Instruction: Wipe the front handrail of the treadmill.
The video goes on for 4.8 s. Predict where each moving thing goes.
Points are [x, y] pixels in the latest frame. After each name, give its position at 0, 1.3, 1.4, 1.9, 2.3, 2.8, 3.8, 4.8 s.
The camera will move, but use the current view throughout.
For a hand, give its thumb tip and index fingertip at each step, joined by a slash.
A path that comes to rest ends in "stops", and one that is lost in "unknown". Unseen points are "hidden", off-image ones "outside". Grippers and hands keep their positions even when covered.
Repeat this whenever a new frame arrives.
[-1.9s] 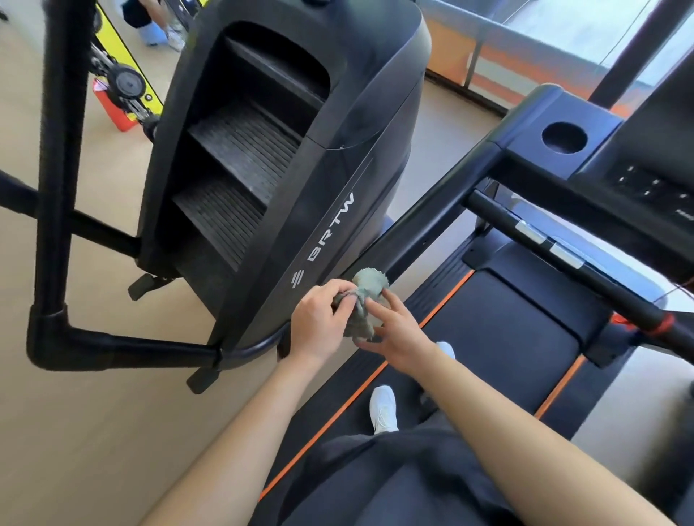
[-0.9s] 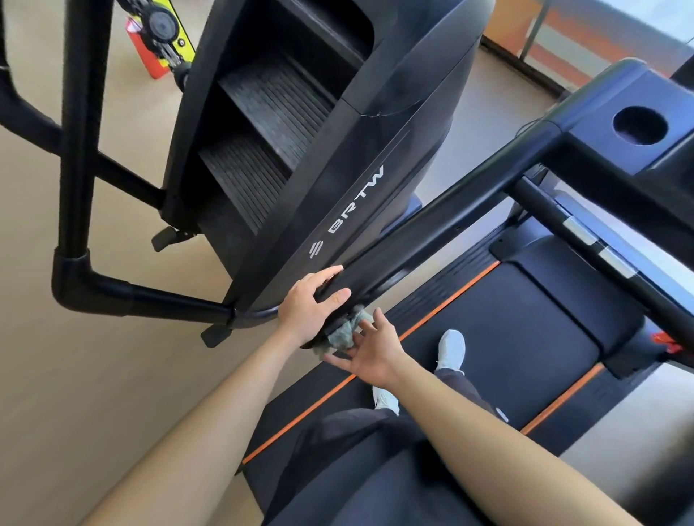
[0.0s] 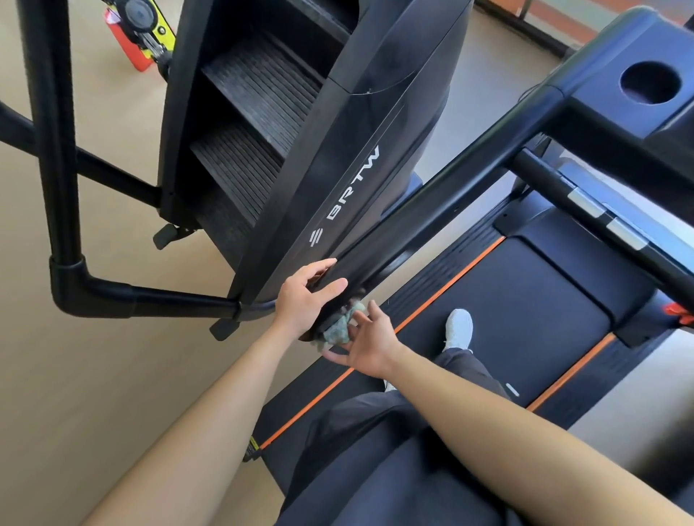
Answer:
green cleaning cloth: [340, 328] [506, 174] [487, 161] [466, 151] [487, 132] [448, 169] [332, 274] [570, 177]
left hand: [343, 281]/[336, 261] [428, 219]/[394, 205] [428, 219]/[393, 204] [421, 221]/[395, 204] [420, 220]/[397, 202] [438, 196]/[427, 181] [323, 311]/[317, 298] [574, 154]/[579, 130]
right hand: [370, 303]/[338, 312] [490, 188]/[489, 166] [466, 198]/[471, 169] [479, 187]/[463, 168] [491, 171]/[474, 153] [479, 205]/[439, 183] [355, 288]/[339, 281] [599, 161]/[596, 157]

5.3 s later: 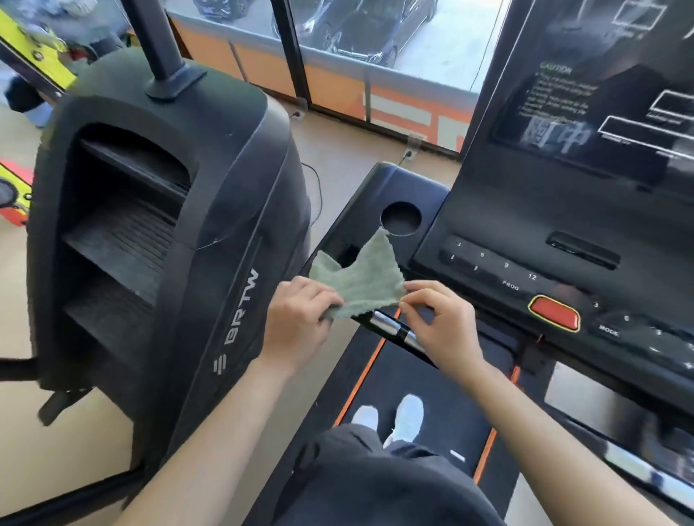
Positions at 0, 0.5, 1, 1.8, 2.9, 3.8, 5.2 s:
green cleaning cloth: [361, 282] [365, 312] [396, 333] [552, 419] [672, 497] outside outside
left hand: [320, 307]/[334, 302] [350, 324]/[362, 294] [381, 336]/[395, 318] [532, 429]/[540, 396] [640, 472]/[662, 462] outside outside
right hand: [405, 305]/[405, 306] [364, 327]/[370, 298] [397, 355]/[416, 338] [615, 473]/[590, 427] [656, 485]/[635, 466] outside outside

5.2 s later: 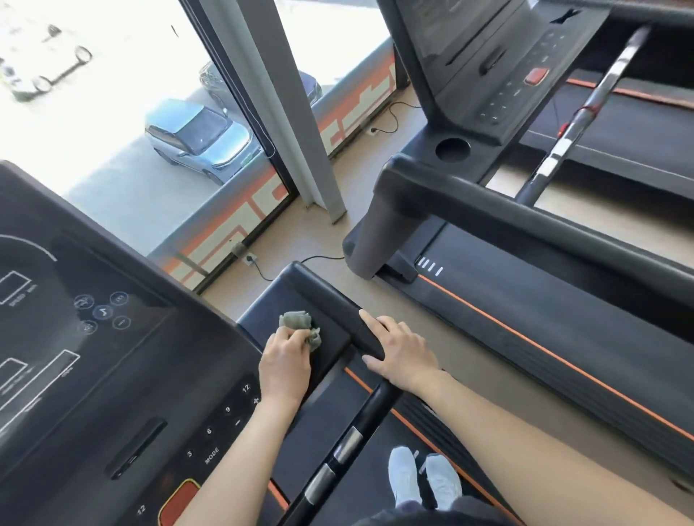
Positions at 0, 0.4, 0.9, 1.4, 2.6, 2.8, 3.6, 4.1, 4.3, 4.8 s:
green cleaning cloth: [299, 326] [289, 332] [275, 322] [292, 278] [386, 340] [397, 352] [464, 404] [553, 466] [568, 478] [568, 495]
left hand: [305, 347]/[307, 339] [298, 352]/[298, 349] [272, 346]/[273, 346] [298, 292]/[300, 290] [385, 366]/[391, 354] [381, 377]/[392, 363] [441, 416]/[442, 405] [521, 497]/[522, 487] [548, 506]/[548, 489] [553, 504]/[542, 476]
right hand: [364, 355]/[364, 309] [365, 355]/[365, 309] [365, 354]/[365, 309] [365, 354]/[365, 308] [400, 374]/[388, 331] [411, 378]/[404, 351] [490, 411]/[491, 412] [607, 494]/[580, 459] [628, 514]/[595, 476] [589, 509]/[566, 470]

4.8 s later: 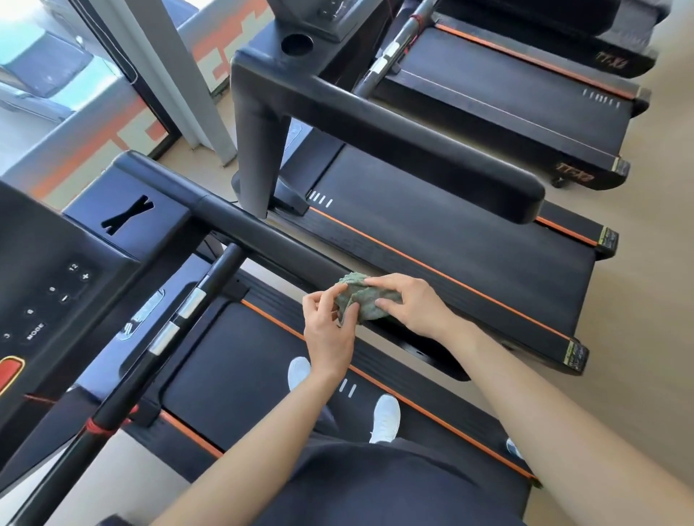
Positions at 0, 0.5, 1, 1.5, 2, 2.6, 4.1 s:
green cleaning cloth: [364, 297] [430, 336] [465, 362] [421, 336] [365, 304] [348, 342] [305, 296]
left hand: [354, 305]/[347, 287] [418, 347]/[407, 336] [457, 379]/[446, 379] [421, 351]/[414, 351] [352, 312]/[348, 316] [335, 345]/[339, 333] [271, 277]/[303, 284]
right hand: [378, 303]/[365, 282] [442, 346]/[432, 322] [483, 386]/[480, 359] [447, 368]/[430, 342] [396, 327]/[379, 293] [359, 339]/[346, 322] [378, 315]/[382, 282]

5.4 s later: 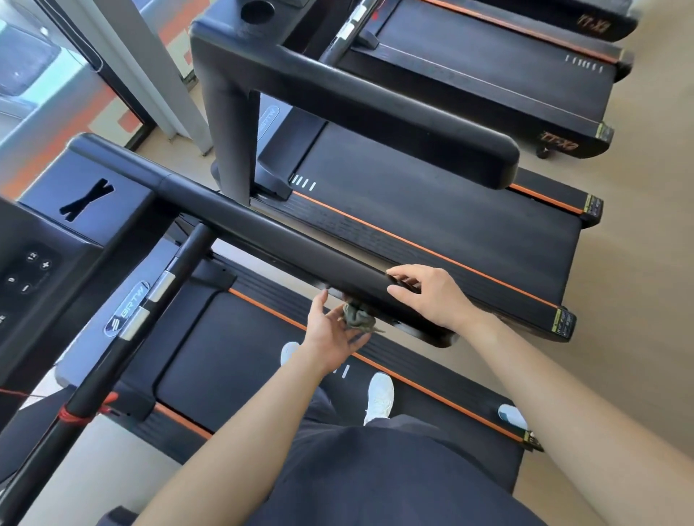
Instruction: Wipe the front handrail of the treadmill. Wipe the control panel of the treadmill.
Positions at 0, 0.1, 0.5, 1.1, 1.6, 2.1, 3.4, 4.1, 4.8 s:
green cleaning cloth: [359, 317] [375, 326] [430, 355] [337, 278] [451, 321] [541, 298] [547, 158] [507, 144] [474, 133]
left hand: [334, 291]/[362, 306] [346, 296]/[377, 314] [388, 314]/[427, 341] [360, 300]/[348, 272] [451, 340]/[461, 334] [535, 278]/[539, 267] [529, 154]/[518, 155] [503, 153]/[489, 148] [467, 123]/[434, 129]
right hand: [391, 289]/[389, 275] [408, 293]/[406, 284] [420, 297]/[413, 289] [421, 297]/[413, 292] [469, 320]/[467, 292] [562, 292]/[560, 291] [587, 153]/[566, 153] [521, 135]/[513, 127] [484, 120]/[451, 113]

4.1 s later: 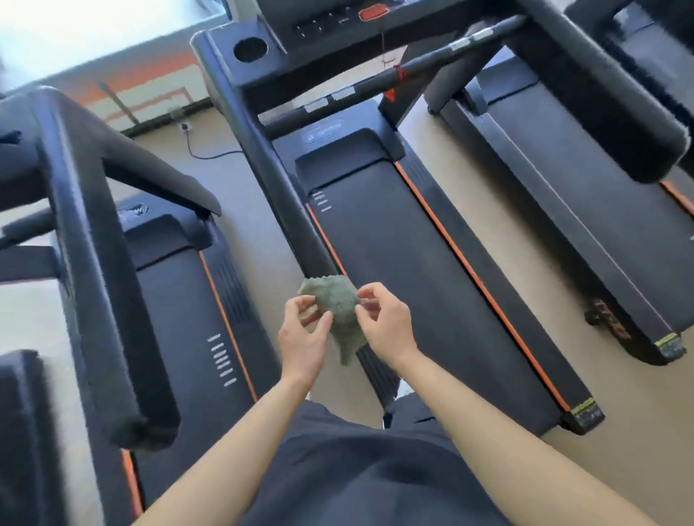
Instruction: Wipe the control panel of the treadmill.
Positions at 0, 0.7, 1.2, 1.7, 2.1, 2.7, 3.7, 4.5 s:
green cleaning cloth: [337, 310] [327, 276] [290, 207] [263, 156] [242, 105] [225, 45] [236, 35] [227, 38]
left hand: [328, 316]/[315, 302] [324, 263]/[293, 248] [290, 187]/[262, 190] [270, 160]/[244, 157] [249, 111]/[223, 109] [228, 61]/[205, 51] [244, 97]/[222, 117] [245, 103]/[220, 117]
right hand: [358, 312]/[357, 298] [350, 270]/[319, 243] [306, 193]/[275, 180] [272, 134]/[248, 129] [254, 85]/[233, 82] [231, 32]/[232, 28] [245, 70]/[229, 53] [223, 48]/[211, 35]

